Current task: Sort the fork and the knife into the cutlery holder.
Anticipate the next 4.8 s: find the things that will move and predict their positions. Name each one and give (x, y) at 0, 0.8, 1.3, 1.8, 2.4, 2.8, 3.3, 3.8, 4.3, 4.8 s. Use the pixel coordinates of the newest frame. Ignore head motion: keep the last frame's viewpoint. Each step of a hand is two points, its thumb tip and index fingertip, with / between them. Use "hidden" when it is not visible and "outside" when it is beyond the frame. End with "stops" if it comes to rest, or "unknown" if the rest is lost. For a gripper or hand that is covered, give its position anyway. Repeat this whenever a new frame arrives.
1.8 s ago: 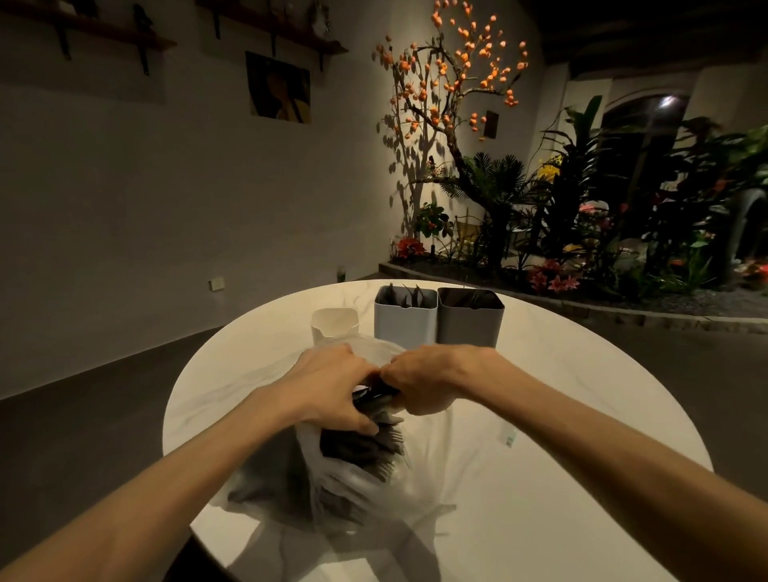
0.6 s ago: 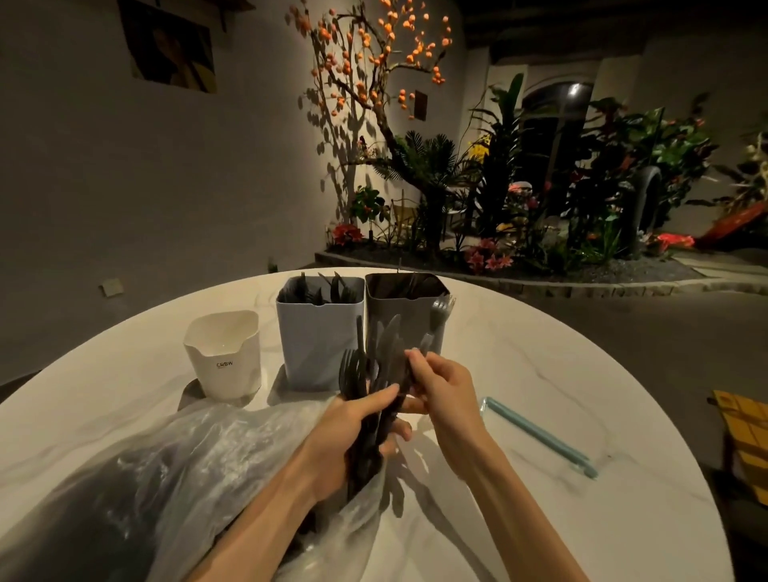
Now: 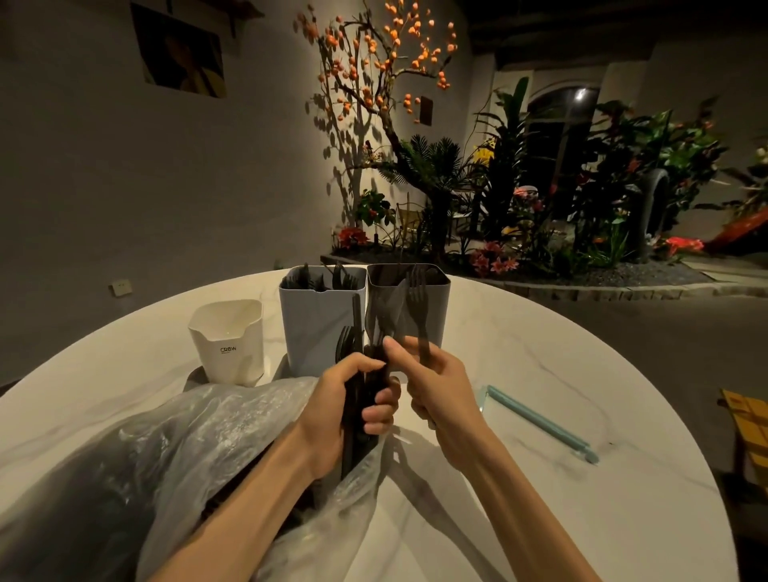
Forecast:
bunch of black plastic forks: (350, 396) (390, 409) (506, 348) (426, 379) (424, 375) (455, 372) (447, 376) (462, 376) (465, 376) (456, 376)
bunch of black plastic knives: (366, 396) (377, 427) (371, 436) (360, 414) (371, 403) (374, 391) (372, 387) (372, 380) (377, 387) (381, 392)
left hand: (388, 363)/(389, 388) (420, 424)/(419, 415) (410, 432)/(400, 430) (366, 338)/(412, 387) (382, 358)/(415, 373) (390, 372)/(405, 372) (398, 370)/(399, 356) (395, 359)/(397, 365) (389, 362)/(414, 364) (398, 361)/(418, 363)
right hand: (390, 335)/(387, 345) (423, 323)/(423, 321) (490, 311)/(470, 324) (383, 346)/(384, 375) (390, 356)/(387, 367) (456, 329)/(432, 342) (401, 339)/(406, 361) (456, 310)/(434, 347) (421, 331)/(425, 339) (409, 341)/(413, 356)

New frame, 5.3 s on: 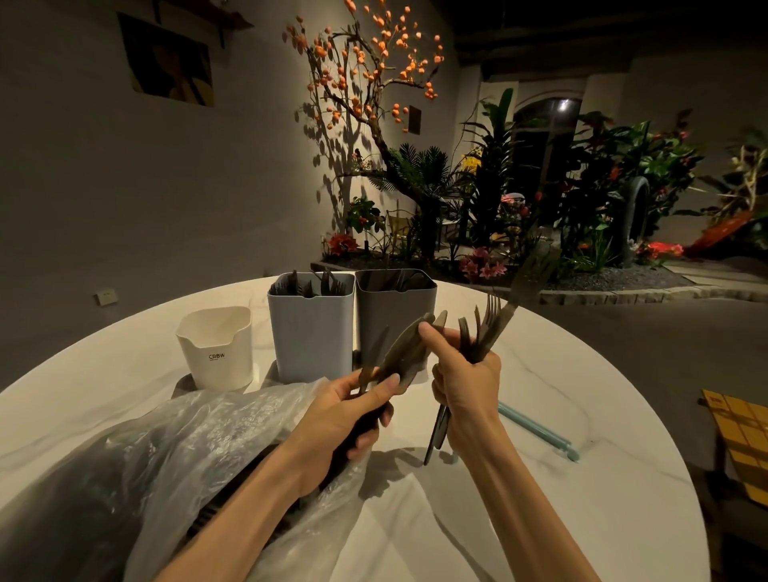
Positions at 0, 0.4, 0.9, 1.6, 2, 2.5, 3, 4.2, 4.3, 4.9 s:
bunch of black plastic forks: (464, 372) (483, 364) (471, 375) (447, 334) (432, 397) (435, 391) (433, 391) (310, 198) (289, 226) (289, 226)
bunch of black plastic knives: (370, 398) (366, 385) (308, 361) (330, 320) (358, 365) (356, 379) (357, 375) (263, 247) (261, 244) (274, 170)
left hand: (398, 382)/(397, 393) (396, 381)/(395, 398) (343, 343)/(334, 366) (366, 305)/(356, 342) (383, 363)/(382, 380) (391, 354)/(394, 387) (389, 369)/(380, 391) (300, 234)/(293, 259) (297, 233)/(291, 256) (309, 158)/(298, 178)
right hand: (422, 326)/(427, 336) (454, 316)/(451, 318) (438, 334)/(431, 350) (403, 296)/(410, 331) (383, 338)/(388, 373) (391, 327)/(393, 366) (388, 340)/(397, 387) (306, 214)/(315, 221) (310, 211)/(322, 209) (347, 225)/(320, 225)

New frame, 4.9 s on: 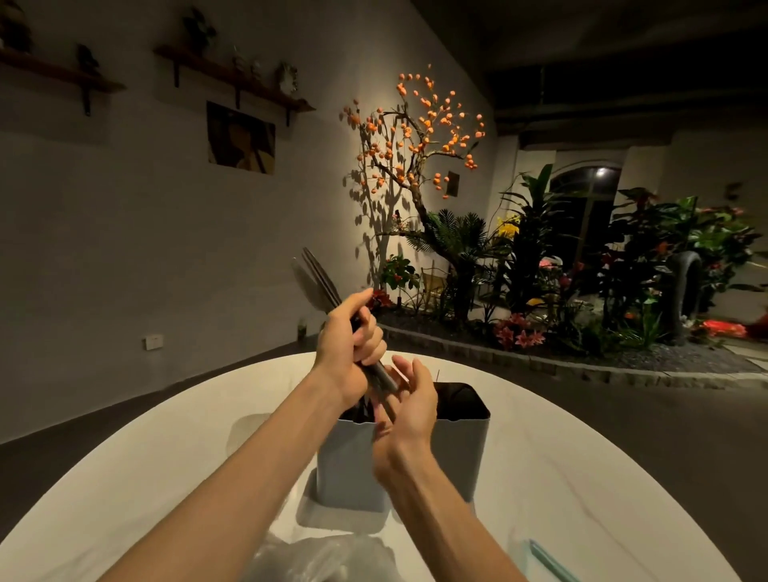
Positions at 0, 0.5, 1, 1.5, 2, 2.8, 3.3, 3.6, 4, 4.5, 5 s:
clear plastic bag of cutlery: (318, 560) (318, 560) (318, 560) (318, 560) (318, 560) outside outside outside outside outside outside
bunch of black plastic knives: (348, 324) (453, 347) (484, 363) (447, 402) stops
second bunch of black plastic forks: hidden hidden hidden hidden hidden hidden hidden hidden outside outside (392, 494)
second bunch of black plastic knives: hidden hidden hidden hidden hidden hidden hidden hidden outside outside (393, 484)
left hand: (377, 297)/(367, 324) (459, 381)/(453, 401) (430, 358)/(440, 342) (412, 365)/(427, 353) (378, 388)/(397, 379) outside/(229, 497) outside outside outside outside (443, 437)/(430, 475)
right hand: (407, 359)/(381, 360) (447, 278)/(431, 293) (512, 259)/(503, 303) (443, 350)/(440, 342) (448, 358)/(437, 360) outside outside outside outside outside/(319, 514) (407, 538)/(403, 483)

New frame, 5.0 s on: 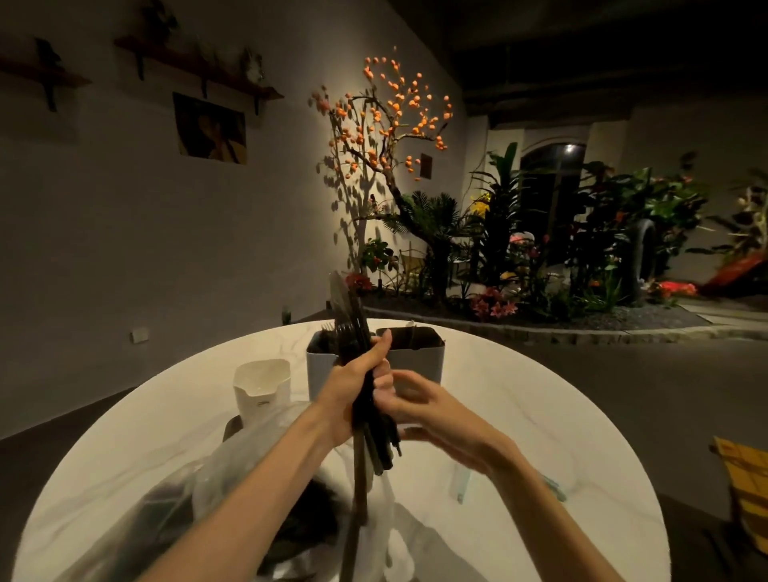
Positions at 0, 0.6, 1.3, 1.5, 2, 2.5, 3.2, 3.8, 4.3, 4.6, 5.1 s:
second bunch of black plastic forks: (362, 378) (354, 389) (344, 381) (346, 418) (370, 467) (366, 472) (367, 468) (361, 474) (359, 477) (344, 459) (335, 450)
second bunch of black plastic knives: (362, 372) (352, 384) (340, 374) (357, 407) (395, 442) (390, 446) (440, 455) (441, 443) (458, 444) (466, 440) (442, 471)
left hand: (396, 340)/(388, 364) (370, 347)/(366, 356) (360, 333)/(360, 347) (381, 371)/(379, 374) (411, 431)/(426, 430) (415, 433)/(421, 443) (410, 426)/(412, 444) (407, 434)/(405, 445) (407, 440)/(412, 444) (363, 400)/(379, 403) (353, 394)/(358, 399)
right hand: (372, 398)/(371, 377) (353, 465)/(362, 466) (411, 433)/(407, 439) (425, 384)/(410, 383) (416, 385)/(411, 401) (481, 383)/(458, 388) (397, 402)/(404, 423) (439, 395)/(419, 413) (438, 394)/(436, 408) (457, 393)/(445, 407) (393, 429)/(398, 454)

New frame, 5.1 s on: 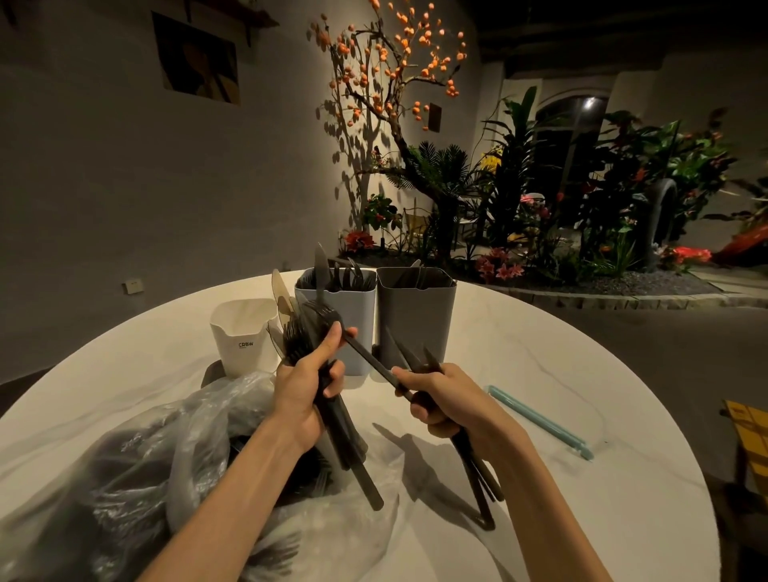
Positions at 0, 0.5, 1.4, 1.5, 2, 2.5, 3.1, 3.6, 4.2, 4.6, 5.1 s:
second bunch of black plastic forks: (322, 394) (343, 409) (354, 435) (351, 430) (349, 430) (349, 430) (357, 428) (348, 425) (356, 433) (362, 440) (360, 438)
second bunch of black plastic knives: (450, 420) (476, 364) (472, 371) (493, 371) (501, 364) (468, 381) (461, 388) (497, 375) (442, 399) (452, 400) (471, 381)
left hand: (344, 330)/(351, 336) (384, 357)/(388, 362) (419, 424)/(427, 422) (416, 417)/(426, 416) (407, 413)/(412, 418) (405, 416)/(416, 412) (408, 397)/(423, 411) (401, 396)/(409, 410) (404, 410)/(405, 407) (408, 421)/(413, 424) (408, 419)/(410, 420)
right hand: (392, 372)/(398, 400) (465, 296)/(452, 321) (435, 322)/(434, 337) (468, 316)/(459, 331) (511, 321)/(487, 330) (447, 321)/(431, 339) (426, 344)/(423, 355) (497, 325)/(482, 337) (390, 348)/(395, 355) (396, 350)/(406, 366) (450, 320)/(437, 341)

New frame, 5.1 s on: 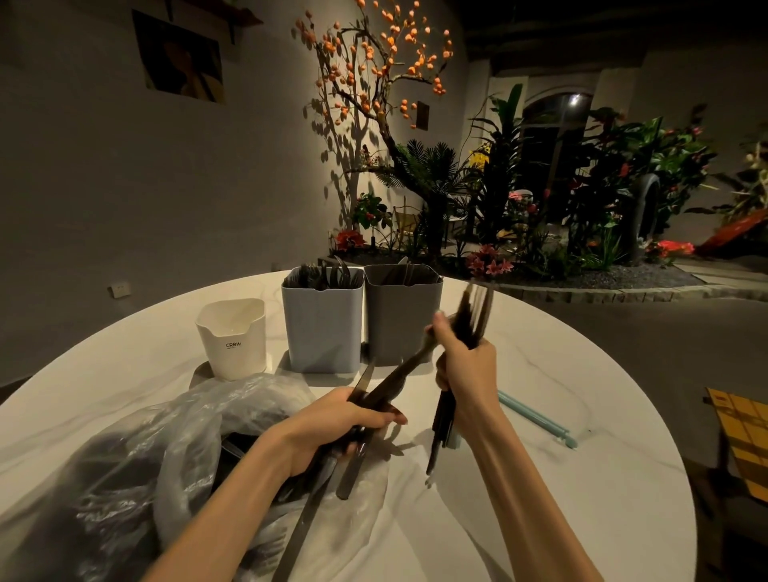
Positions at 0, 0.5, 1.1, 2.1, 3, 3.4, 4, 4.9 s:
second bunch of black plastic forks: (348, 434) (344, 435) (354, 428) (359, 302) (349, 374) (345, 362) (347, 359) (321, 228)
second bunch of black plastic knives: (456, 374) (418, 409) (437, 393) (448, 365) (410, 381) (436, 359) (431, 363) (413, 210)
left hand: (395, 414)/(397, 415) (379, 414)/(388, 412) (390, 410)/(400, 417) (393, 270)/(394, 281) (378, 364)/(367, 392) (380, 329)/(384, 363) (376, 368)/(370, 388) (356, 234)/(345, 242)
right hand: (435, 315)/(422, 336) (385, 348)/(376, 366) (407, 333)/(401, 359) (416, 306)/(415, 338) (375, 350)/(379, 362) (407, 327)/(399, 333) (391, 340)/(395, 369) (382, 177)/(389, 208)

